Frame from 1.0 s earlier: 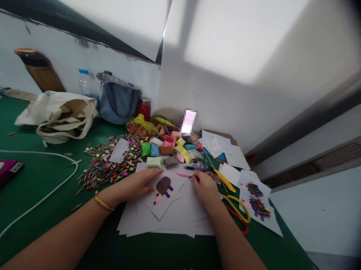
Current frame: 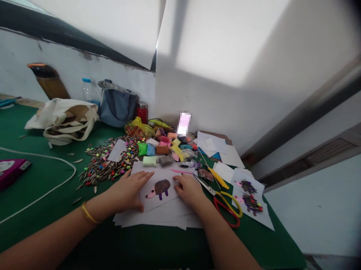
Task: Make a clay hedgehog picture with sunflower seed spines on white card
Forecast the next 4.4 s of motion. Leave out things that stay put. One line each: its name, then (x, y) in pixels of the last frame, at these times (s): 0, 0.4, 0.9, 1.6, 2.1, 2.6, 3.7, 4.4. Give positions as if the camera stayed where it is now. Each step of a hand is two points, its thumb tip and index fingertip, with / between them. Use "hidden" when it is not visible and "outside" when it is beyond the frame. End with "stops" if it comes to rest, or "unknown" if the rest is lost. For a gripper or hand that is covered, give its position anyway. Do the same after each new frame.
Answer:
left hand: (142, 207)/(154, 174) (146, 198)/(154, 172) (161, 179)/(163, 168) (155, 171)/(157, 170) (155, 171)/(158, 171) (155, 172)/(157, 171) (158, 199)/(163, 174) (158, 198)/(165, 175)
right hand: (177, 186)/(173, 178) (178, 184)/(176, 175) (180, 176)/(183, 180) (207, 172)/(207, 171) (193, 160)/(193, 157) (191, 161)/(190, 155) (171, 186)/(167, 178) (169, 186)/(166, 178)

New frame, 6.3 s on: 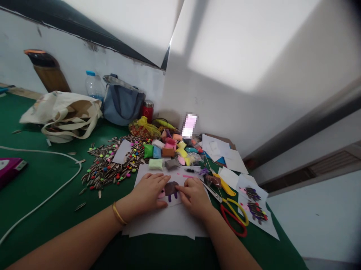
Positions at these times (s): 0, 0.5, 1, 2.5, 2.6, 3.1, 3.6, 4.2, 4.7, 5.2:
small bag of brown clay: (213, 181) (213, 181) (213, 181) (196, 174) (190, 173) (171, 184) (172, 186) (173, 186) (175, 185) (178, 182)
left hand: (166, 205)/(172, 178) (160, 211)/(171, 178) (162, 201)/(171, 177) (163, 188)/(171, 179) (165, 188)/(172, 179) (167, 182)/(166, 180) (168, 181)/(168, 180) (170, 184)/(168, 184) (168, 184)/(167, 183) (166, 174)/(167, 173)
right hand: (182, 192)/(175, 187) (172, 201)/(164, 192) (179, 194)/(172, 186) (196, 174)/(194, 176) (192, 174)/(188, 172) (175, 183)/(170, 180) (170, 189)/(169, 182) (169, 189)/(169, 185) (172, 188)/(171, 184) (175, 185)/(173, 183)

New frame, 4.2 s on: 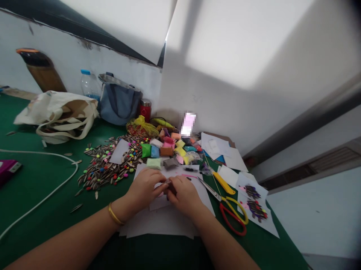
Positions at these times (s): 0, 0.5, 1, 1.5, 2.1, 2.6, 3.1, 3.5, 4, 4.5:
small bag of brown clay: (170, 186) (172, 185) (176, 182) (174, 184) (204, 174) (207, 175) stops
small piece of brown clay: hidden hidden (166, 175) (167, 179) (160, 172) (161, 175) (164, 171) (166, 176) (167, 183) (167, 184)
left hand: (167, 184)/(165, 183) (166, 184)/(165, 183) (163, 173)/(165, 173) (164, 178)/(165, 177) (162, 170)/(162, 172) (165, 176)/(161, 172) (162, 170)/(164, 174) (165, 179)/(165, 177) (169, 183)/(168, 187) (168, 181)/(164, 190)
right hand: (167, 189)/(167, 185) (169, 188)/(168, 184) (172, 185)/(170, 182) (169, 187)/(167, 183) (205, 177)/(203, 171) (186, 177)/(181, 167) (174, 179)/(167, 173) (177, 180)/(170, 176) (167, 188)/(165, 180) (168, 185)/(167, 186)

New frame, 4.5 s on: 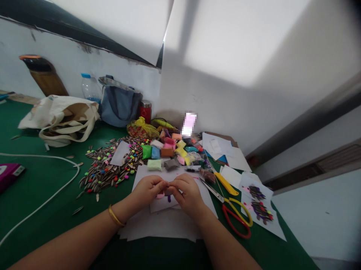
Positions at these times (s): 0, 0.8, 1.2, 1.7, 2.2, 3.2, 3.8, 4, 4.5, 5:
small piece of brown clay: (168, 185) (175, 181) (166, 181) (165, 183) (165, 183) (169, 183) (169, 183) (169, 183) hidden hidden
left hand: (169, 182)/(165, 192) (163, 210)/(170, 176) (163, 192)/(165, 179) (161, 194)/(166, 189) (159, 198)/(167, 190) (159, 199)/(168, 187) (163, 205)/(171, 186) (163, 205)/(170, 186) (167, 206)/(170, 183) (169, 209)/(172, 183)
right hand: (169, 187)/(168, 188) (177, 182)/(174, 180) (168, 183)/(165, 181) (167, 183)/(165, 181) (168, 183)/(166, 183) (172, 180)/(170, 181) (171, 182)/(168, 180) (171, 181)/(169, 181) (177, 181)/(171, 180) (179, 192)/(172, 181)

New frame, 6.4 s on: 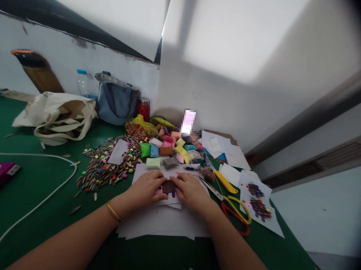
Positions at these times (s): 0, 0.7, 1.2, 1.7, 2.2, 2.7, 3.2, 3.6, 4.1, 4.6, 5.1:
left hand: (167, 197)/(169, 182) (168, 198)/(170, 181) (169, 198)/(171, 181) (170, 199)/(172, 181) (172, 199)/(173, 180) (164, 187)/(166, 178) (158, 181)/(165, 180) stops
right hand: (177, 191)/(170, 179) (178, 188)/(170, 180) (179, 188)/(171, 181) (179, 187)/(172, 181) (179, 186)/(173, 181) (176, 189)/(169, 179) (172, 191)/(165, 182) stops

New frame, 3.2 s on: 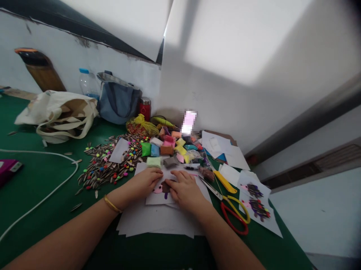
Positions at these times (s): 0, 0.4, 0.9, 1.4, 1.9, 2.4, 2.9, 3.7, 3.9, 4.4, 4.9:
left hand: (159, 180)/(165, 179) (159, 181)/(166, 180) (159, 180)/(166, 179) (158, 180)/(166, 180) (159, 181)/(166, 180) (159, 181)/(165, 181) (159, 183)/(166, 183) (162, 187)/(169, 182) (164, 188)/(171, 183) (167, 189)/(172, 182) (161, 179)/(167, 171)
right hand: (172, 190)/(166, 181) (170, 191)/(163, 183) (169, 191)/(162, 184) (169, 192)/(162, 183) (171, 191)/(163, 182) (170, 192)/(162, 186) (174, 188)/(167, 180) (179, 183)/(173, 178) (178, 186)/(171, 181) (180, 186)/(172, 181) (174, 189)/(168, 181)

